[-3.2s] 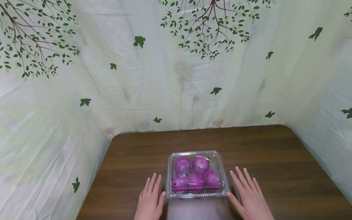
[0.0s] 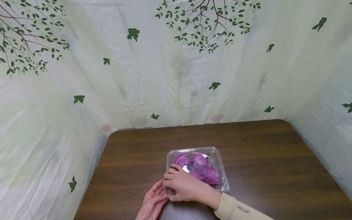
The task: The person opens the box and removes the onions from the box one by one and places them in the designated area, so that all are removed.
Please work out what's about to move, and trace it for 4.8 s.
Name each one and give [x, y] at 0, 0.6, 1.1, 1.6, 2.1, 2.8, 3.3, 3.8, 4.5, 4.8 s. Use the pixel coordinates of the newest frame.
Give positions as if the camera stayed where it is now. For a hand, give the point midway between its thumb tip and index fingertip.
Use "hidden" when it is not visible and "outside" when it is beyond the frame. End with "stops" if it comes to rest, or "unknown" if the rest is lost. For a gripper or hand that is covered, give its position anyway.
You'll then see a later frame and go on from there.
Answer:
left hand: [160, 187] [161, 186] [161, 186] [161, 186] [161, 187] [160, 186] [164, 183] [167, 179] stops
right hand: [162, 193] [163, 194] [163, 194] [163, 195] [164, 195] [163, 194] [162, 192] [168, 188] [199, 180] [202, 179]

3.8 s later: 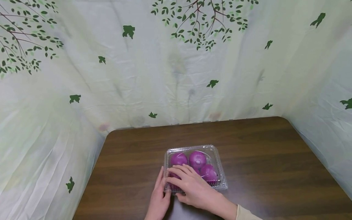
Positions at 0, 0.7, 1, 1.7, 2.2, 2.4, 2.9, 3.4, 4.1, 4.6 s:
clear plastic clamshell box: [195, 169] [193, 170] [193, 170] [193, 170] [194, 169] [195, 167] [194, 162] stops
right hand: [166, 187] [198, 179] [200, 178] [208, 174] [211, 168] [212, 156] [211, 134] [206, 140] [201, 160] [200, 172]

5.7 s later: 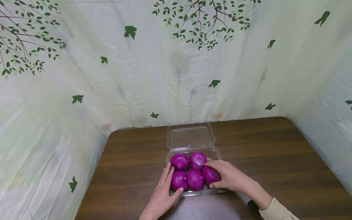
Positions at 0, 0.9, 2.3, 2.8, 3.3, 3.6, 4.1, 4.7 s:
purple onion: [211, 175] [211, 169] [227, 162] [233, 161] [235, 160] [237, 160] stops
right hand: [202, 175] [203, 170] [217, 163] [222, 160] [225, 160] [227, 159] [229, 160] [229, 156]

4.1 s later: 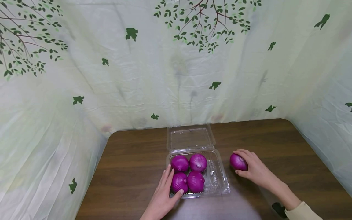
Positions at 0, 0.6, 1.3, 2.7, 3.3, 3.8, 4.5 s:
right hand: [229, 161] [229, 158] [229, 158] [218, 157] [203, 162] [195, 161] [193, 161]

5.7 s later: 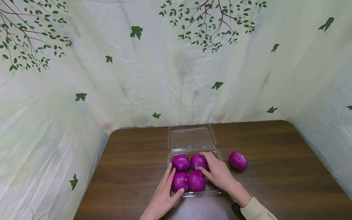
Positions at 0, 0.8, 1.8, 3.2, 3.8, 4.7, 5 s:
purple onion: [199, 163] [199, 162] [201, 156] [213, 159] [224, 163] [238, 160] [249, 157]
right hand: [194, 161] [194, 161] [198, 155] [212, 157] [219, 163] [232, 159] [243, 157]

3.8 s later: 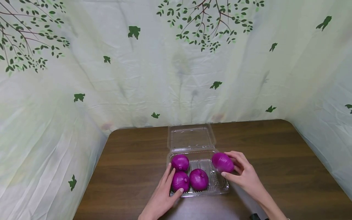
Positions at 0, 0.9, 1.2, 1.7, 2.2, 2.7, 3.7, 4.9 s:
purple onion: [223, 163] [237, 159] [247, 157] [263, 156] [263, 157] [259, 158] [254, 158] [251, 158]
right hand: [218, 162] [231, 159] [242, 157] [257, 156] [257, 157] [252, 158] [248, 159] [234, 167]

